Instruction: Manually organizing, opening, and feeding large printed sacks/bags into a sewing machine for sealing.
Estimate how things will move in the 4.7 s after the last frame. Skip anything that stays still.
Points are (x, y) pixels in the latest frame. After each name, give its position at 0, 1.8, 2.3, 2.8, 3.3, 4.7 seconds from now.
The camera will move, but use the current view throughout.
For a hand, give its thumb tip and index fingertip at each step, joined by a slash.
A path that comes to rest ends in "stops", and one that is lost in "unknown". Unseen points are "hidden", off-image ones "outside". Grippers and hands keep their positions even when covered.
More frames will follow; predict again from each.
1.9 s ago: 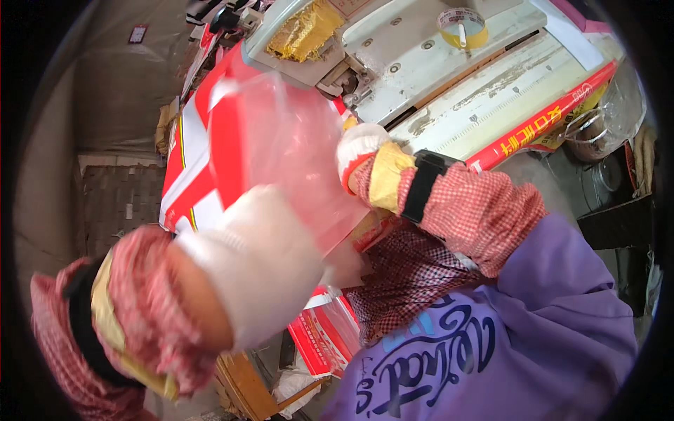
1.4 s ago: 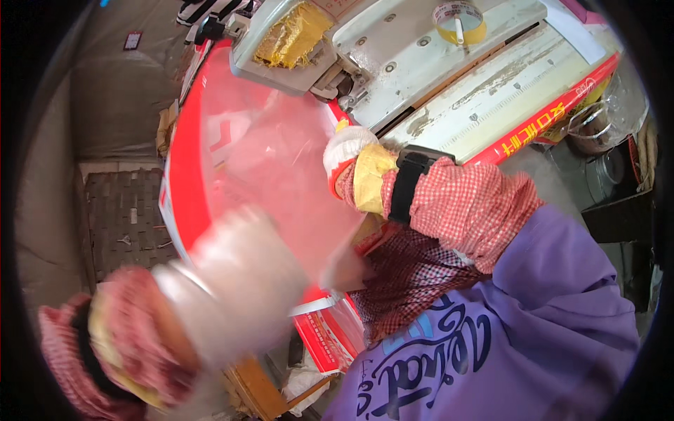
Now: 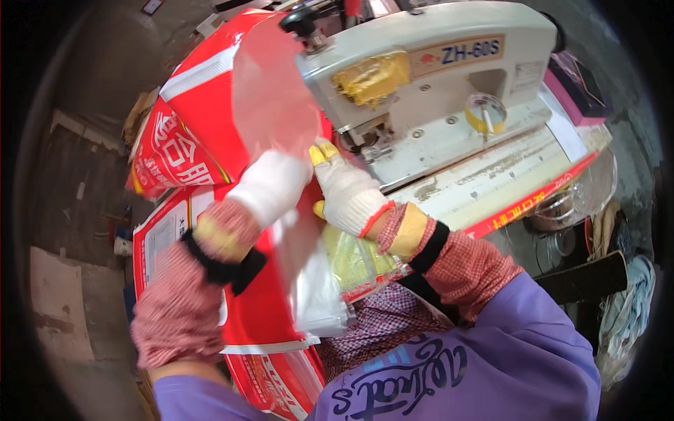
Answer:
red and white LUXI sack with liner: (202, 126) (272, 383) (281, 368) (275, 402) stops
red and white LUXI sack with liner: (247, 295) (247, 295) (247, 295) (247, 295) (201, 283) (221, 304)
left hand: (292, 187)/(290, 187) outside (340, 420)/outside (303, 297)/(281, 285) (271, 269)/(270, 259) (236, 244)/(230, 220)
right hand: (321, 191)/(318, 148) (301, 299)/(305, 289) (304, 336)/(307, 334) (341, 375)/(339, 369) (289, 276)/(295, 265) (231, 242)/(230, 220)

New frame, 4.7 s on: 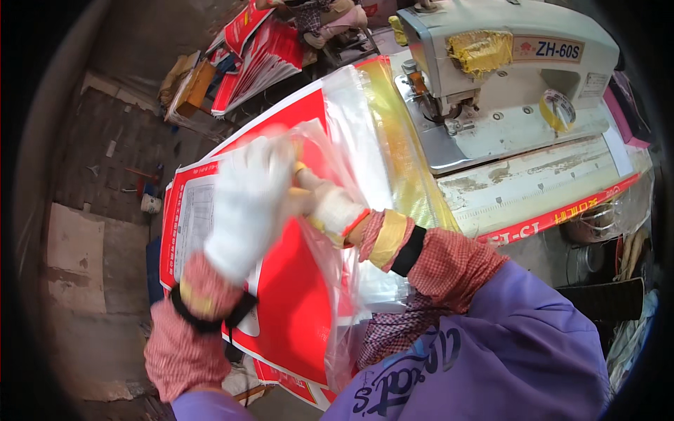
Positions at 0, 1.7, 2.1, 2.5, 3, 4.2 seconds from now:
red and white LUXI sack with liner: (276, 268) (269, 220) (349, 265) (374, 260) (366, 235) (312, 160)
left hand: (302, 201)/(302, 172) (241, 1)/outside (380, 90)/(379, 88) (400, 103)/(411, 99) (384, 71)/(379, 68) (421, 258)/(432, 240)
right hand: (289, 200)/(287, 177) (390, 247)/(386, 232) (468, 266)/(456, 266) (504, 273)/(499, 252) (474, 223)/(471, 203) (425, 157)/(420, 146)

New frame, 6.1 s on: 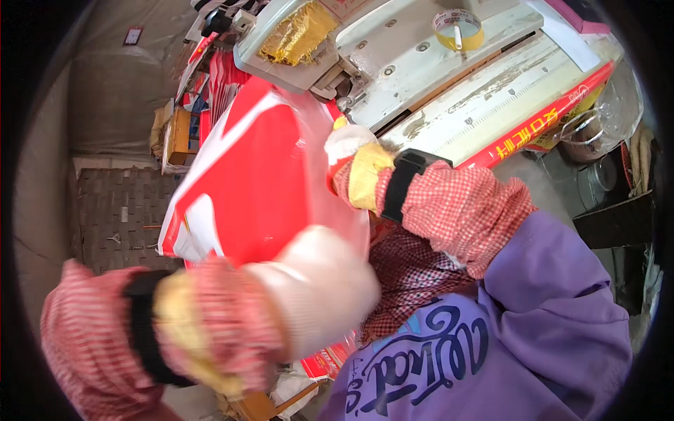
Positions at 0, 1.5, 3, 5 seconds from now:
red and white LUXI sack with liner: (258, 179) (244, 178) (199, 145) (312, 362)
left hand: (319, 299)/(316, 299) (364, 287)/(369, 285) (333, 136)/(334, 134) (406, 378)/(407, 381)
right hand: (363, 140)/(368, 137) (355, 141)/(356, 136) (341, 124)/(332, 120) (353, 266)/(356, 261)

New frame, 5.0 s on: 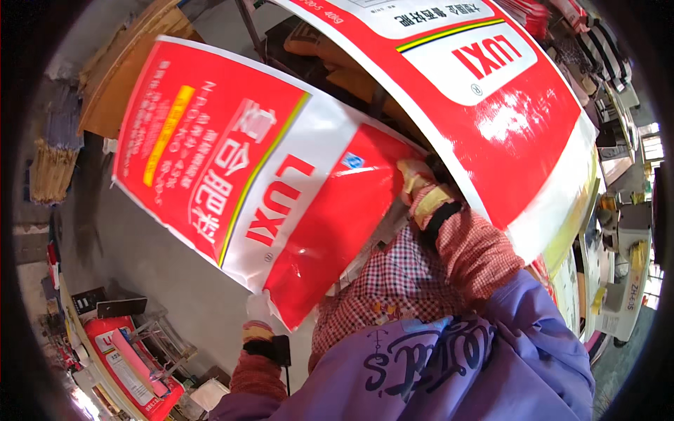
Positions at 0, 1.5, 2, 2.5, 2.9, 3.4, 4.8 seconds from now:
red and white LUXI sack with liner: (258, 179) (369, 230) stops
red and white LUXI sack with liner: (463, 58) (439, 41) (430, 38) (413, 44) (371, 92) (393, 67) (465, 69)
left hand: (264, 292)/(261, 294) (540, 180)/(534, 164) (561, 80)/(561, 87) (455, 241)/(464, 243) (599, 134)/(612, 137) (585, 110)/(586, 108) unknown
right hand: (399, 182)/(406, 186) (559, 202)/(558, 191) (528, 206)/(529, 214) (567, 122)/(561, 113) (556, 114)/(552, 105) (504, 130)/(492, 116) (594, 240)/(591, 232)

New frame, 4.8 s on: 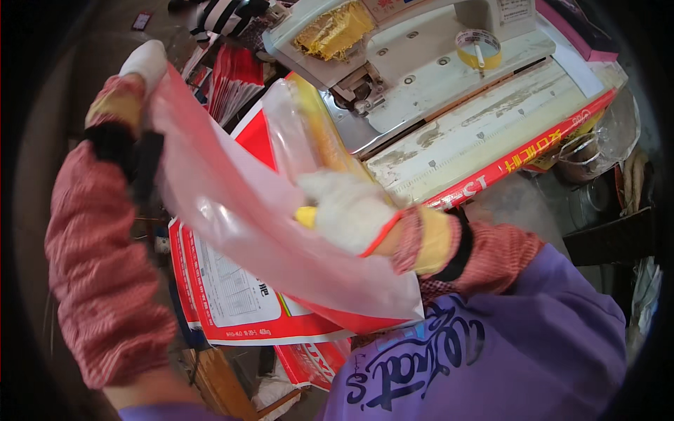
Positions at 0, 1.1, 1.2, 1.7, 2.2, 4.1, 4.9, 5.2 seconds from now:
red and white LUXI sack with liner: (247, 226) (314, 223) (307, 206) (297, 198) (271, 143) (240, 192) (261, 180) (247, 180)
left hand: (131, 77)/(129, 84) (304, 98)/(304, 95) (281, 78)/(280, 74) (298, 88)/(298, 86) (300, 191)/(294, 175) (380, 317)/(375, 309) (362, 288)/(363, 279) (364, 288)/(357, 286)
right hand: (288, 234)/(292, 221) (418, 227)/(416, 205) (389, 194)/(387, 177) (358, 135)/(355, 130) (339, 137)/(341, 133) (353, 200)/(343, 194) (351, 164)/(350, 156) (345, 142)/(350, 147)

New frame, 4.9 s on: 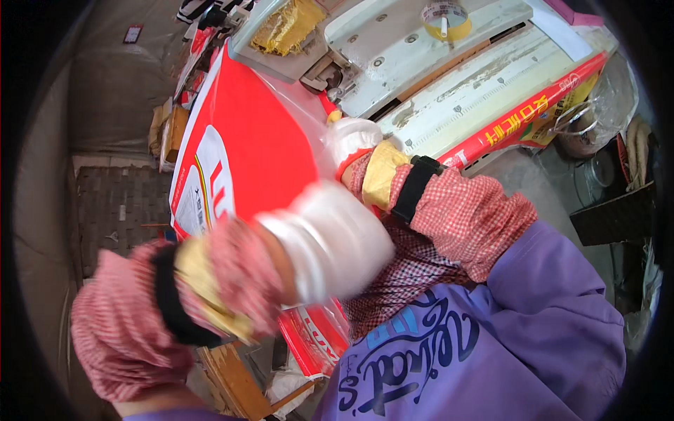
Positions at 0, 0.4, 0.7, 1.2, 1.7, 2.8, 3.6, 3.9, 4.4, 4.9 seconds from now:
red and white LUXI sack with liner: (247, 163) (236, 165) (252, 170) (246, 163) (250, 128) (201, 126) (207, 221) (227, 265) (282, 338) (331, 332)
left hand: (338, 263)/(340, 254) (341, 264)/(334, 261) (222, 172)/(214, 156) (352, 278)/(351, 265) (355, 226)/(361, 204) (296, 110)/(295, 109) (222, 321)/(238, 302) (256, 329)/(261, 314) (338, 386)/(341, 376) (385, 377)/(394, 381)
right hand: (339, 145)/(340, 138) (336, 125)/(342, 130) (384, 139)/(387, 145) (344, 110)/(349, 130) (349, 175)/(342, 159) (313, 124)/(310, 123) (264, 273)/(282, 273) (299, 294)/(296, 287) (274, 282)/(276, 273) (333, 286)/(322, 279)

